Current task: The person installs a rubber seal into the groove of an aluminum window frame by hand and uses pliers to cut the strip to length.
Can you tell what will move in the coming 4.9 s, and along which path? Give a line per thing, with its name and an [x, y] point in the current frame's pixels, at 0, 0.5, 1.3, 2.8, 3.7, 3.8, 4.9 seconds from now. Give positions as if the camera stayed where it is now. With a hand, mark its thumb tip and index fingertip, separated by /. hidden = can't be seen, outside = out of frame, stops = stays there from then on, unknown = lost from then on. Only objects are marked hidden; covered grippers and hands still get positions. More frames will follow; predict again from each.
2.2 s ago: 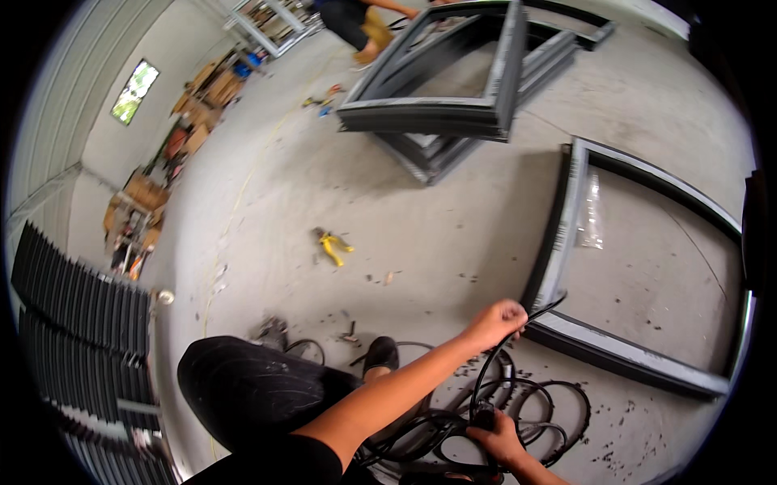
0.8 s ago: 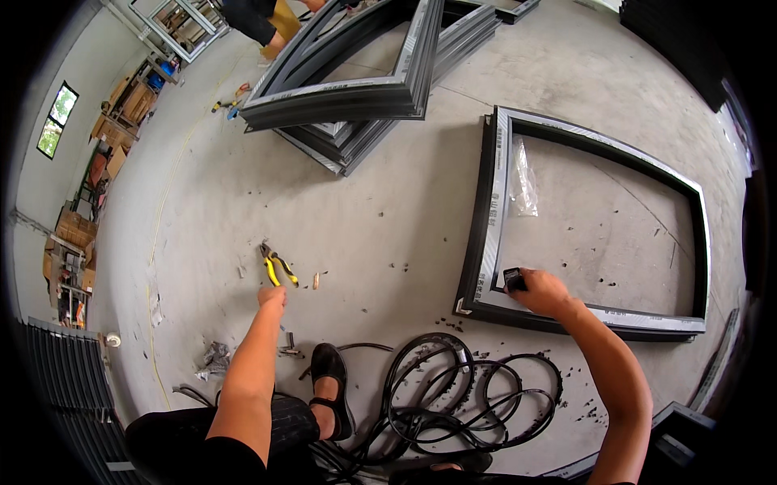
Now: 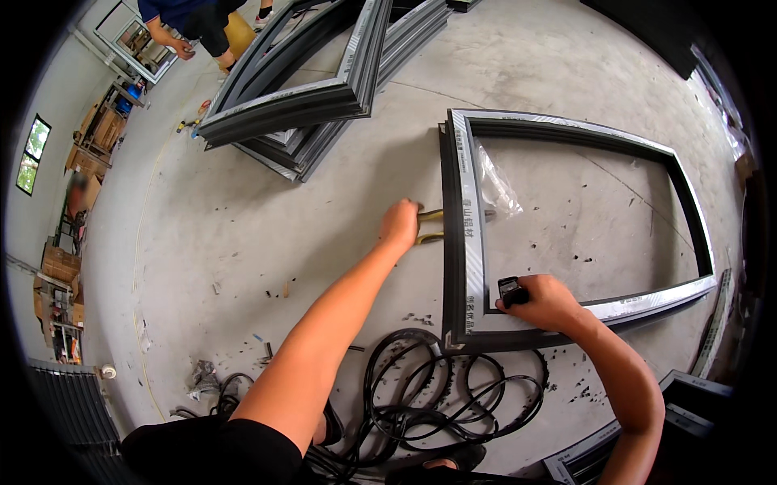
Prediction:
orange-and-black cutting pliers: [516, 293] [494, 273] [503, 272] stops
left hand: [410, 217]/[416, 208] [269, 310]/[273, 295] [389, 393]/[395, 378] [413, 384]/[416, 366] [412, 393]/[416, 376] stops
right hand: [502, 306]/[524, 301] [488, 286]/[498, 280] [497, 282]/[510, 274] stops

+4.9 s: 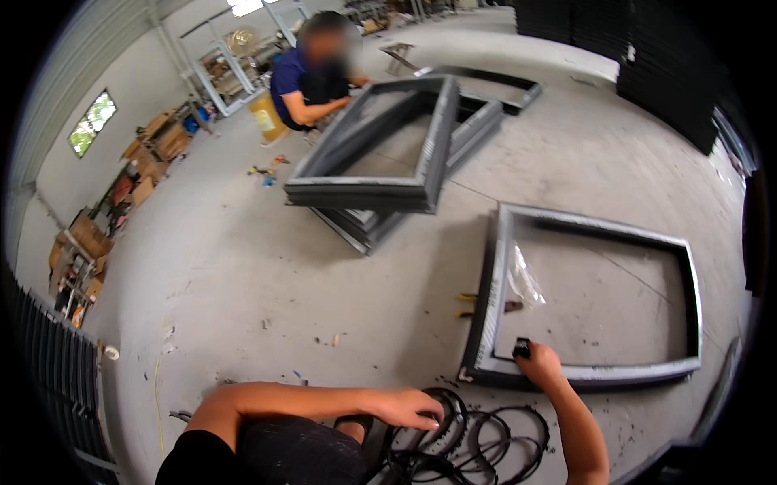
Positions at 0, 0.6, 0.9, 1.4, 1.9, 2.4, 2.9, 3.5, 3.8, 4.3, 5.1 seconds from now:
orange-and-black cutting pliers: [523, 350] [522, 349] [539, 347] [529, 405] [479, 423] [495, 391] [545, 375] [489, 410] [480, 414] [474, 418] [482, 397]
long black rubber seal strip: [455, 443] [455, 443] [450, 444] [445, 450] [436, 425] [439, 438] [451, 438] [434, 439] [434, 439] [430, 441] [440, 442]
left hand: [436, 428]/[440, 421] [417, 392]/[416, 388] [416, 416]/[414, 413] [408, 426]/[400, 420] [433, 338]/[434, 334] [458, 387]/[460, 379] [447, 384]/[446, 408] [453, 373]/[455, 384] [461, 372]/[461, 385] [460, 386]/[459, 397] [456, 385]/[459, 378]
right hand: [518, 359]/[529, 353] [520, 357]/[530, 350] [534, 341]/[541, 343] [534, 384]/[524, 394] [463, 424]/[459, 414] [481, 378]/[479, 380] [543, 360]/[543, 361] [500, 400]/[491, 398] [479, 419]/[475, 404] [467, 428]/[474, 417] [472, 420]/[485, 395]

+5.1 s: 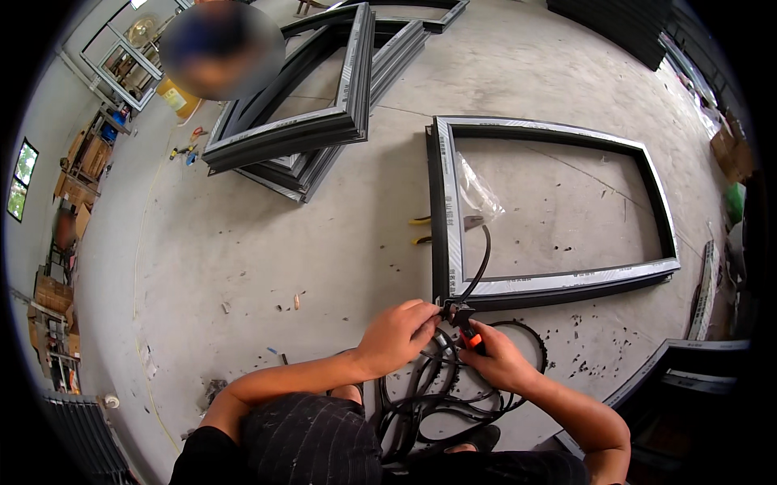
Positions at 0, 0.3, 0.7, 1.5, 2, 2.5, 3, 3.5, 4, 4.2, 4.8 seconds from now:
orange-and-black cutting pliers: [467, 332] [459, 335] [463, 335] [501, 350] [553, 334] [556, 340] [564, 359] stops
long black rubber seal strip: [437, 394] [436, 392] [437, 392] [445, 384] [452, 379] [454, 375] [443, 395] [439, 397] [441, 395] [441, 395] [421, 369]
left hand: [432, 322]/[434, 314] [428, 317]/[426, 311] [422, 322]/[428, 311] [425, 315]/[421, 315] [426, 311]/[435, 318] [411, 321]/[423, 320] [440, 321]/[449, 317] [438, 326]/[450, 323] [442, 332]/[452, 327] [445, 325]/[454, 318] [394, 262]/[401, 263]
right hand: [461, 355]/[466, 324] [458, 356]/[462, 326] [459, 352]/[464, 326] [508, 357]/[516, 355] [553, 348]/[560, 342] [554, 343]/[563, 336] [432, 373]/[428, 348] [429, 363]/[428, 345] [434, 360]/[432, 357] [441, 352]/[438, 342] [461, 314]/[463, 307]

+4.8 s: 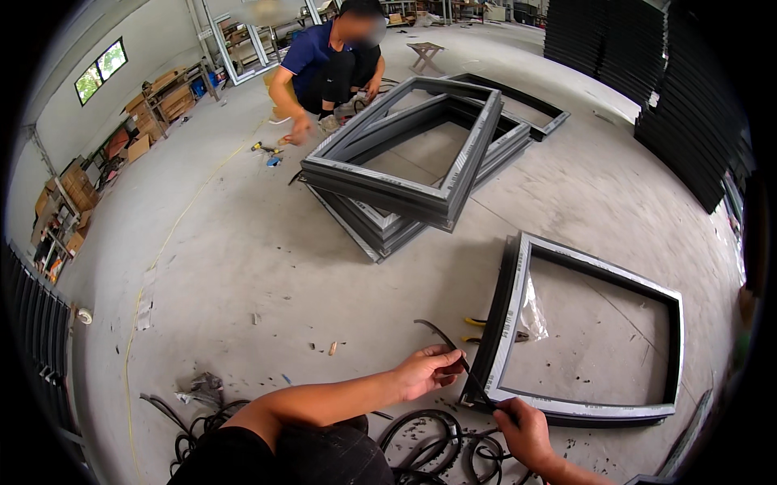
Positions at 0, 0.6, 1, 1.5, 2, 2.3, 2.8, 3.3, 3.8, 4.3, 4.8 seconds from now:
left hand: [457, 355]/[461, 358] [457, 384]/[455, 383] [462, 394]/[458, 387] [461, 395]/[457, 398] [463, 401]/[459, 402] [470, 375]/[467, 379] [479, 345]/[476, 356] [484, 336]/[477, 333] [481, 331]/[475, 332] [483, 338]/[480, 341] [472, 347]/[471, 357]
right hand: [497, 417]/[500, 412] [455, 438]/[458, 438] [454, 444]/[457, 442] [457, 444]/[460, 442] [471, 441]/[476, 438] stops

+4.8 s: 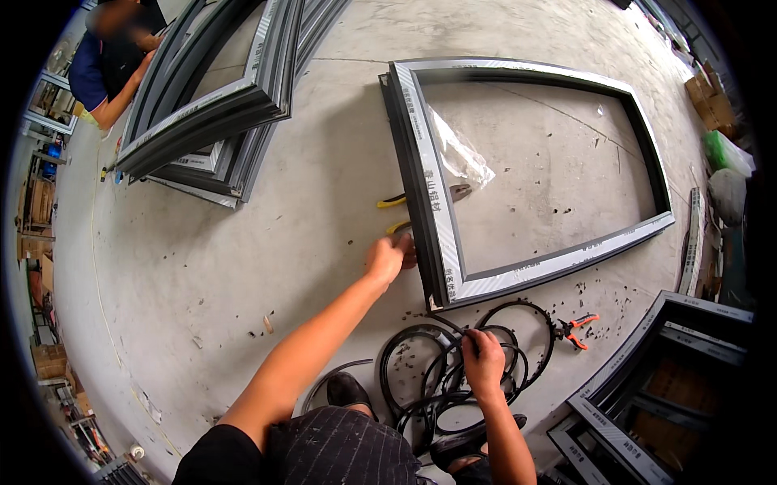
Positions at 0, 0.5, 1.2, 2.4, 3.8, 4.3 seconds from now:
left hand: [407, 233]/[413, 243] [415, 233]/[420, 243] [422, 258]/[425, 264] [438, 315]/[439, 310] [432, 303]/[430, 303] [444, 310]/[441, 308]
right hand: [468, 340]/[470, 334] [468, 341]/[471, 334] [467, 342]/[470, 336] [483, 315]/[478, 307] [475, 316]/[467, 304] [475, 315]/[467, 305]

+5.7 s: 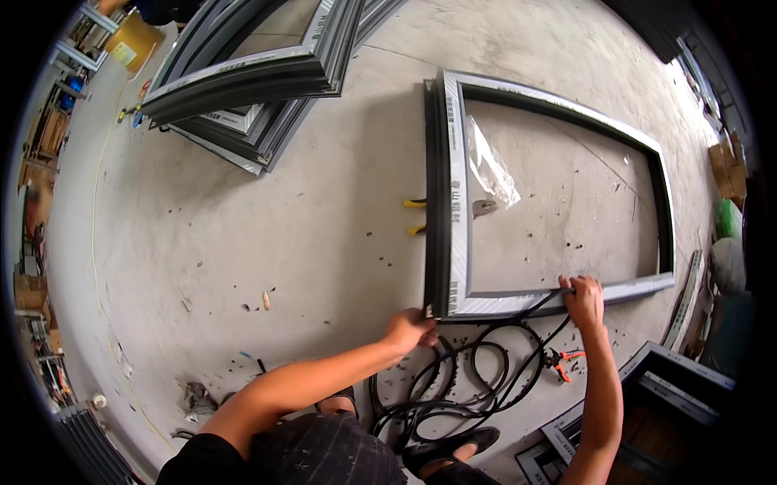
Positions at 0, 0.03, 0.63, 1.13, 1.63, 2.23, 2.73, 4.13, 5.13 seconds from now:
long black rubber seal strip: [459, 378] [458, 379] [449, 374] [444, 373] [442, 373] [431, 371] [448, 374] [464, 374] [484, 375]
dark aluminum window frame with white film: [554, 198] [551, 198] [530, 182] [528, 182] [532, 192] stops
left hand: [432, 319]/[431, 323] [427, 319]/[426, 323] [366, 175]/[366, 184] [374, 181]/[375, 190] [380, 185]/[381, 190] [387, 193]/[393, 199] [405, 211]/[404, 217] [403, 218]/[406, 227] [467, 261]/[465, 264]
right hand: [564, 284]/[572, 293] [562, 286]/[569, 295] [501, 234]/[508, 234] [616, 344]/[617, 324] [655, 383]/[663, 373] [673, 428]/[670, 422] [637, 356]/[637, 362] [602, 350]/[608, 353] [599, 358]/[602, 353]

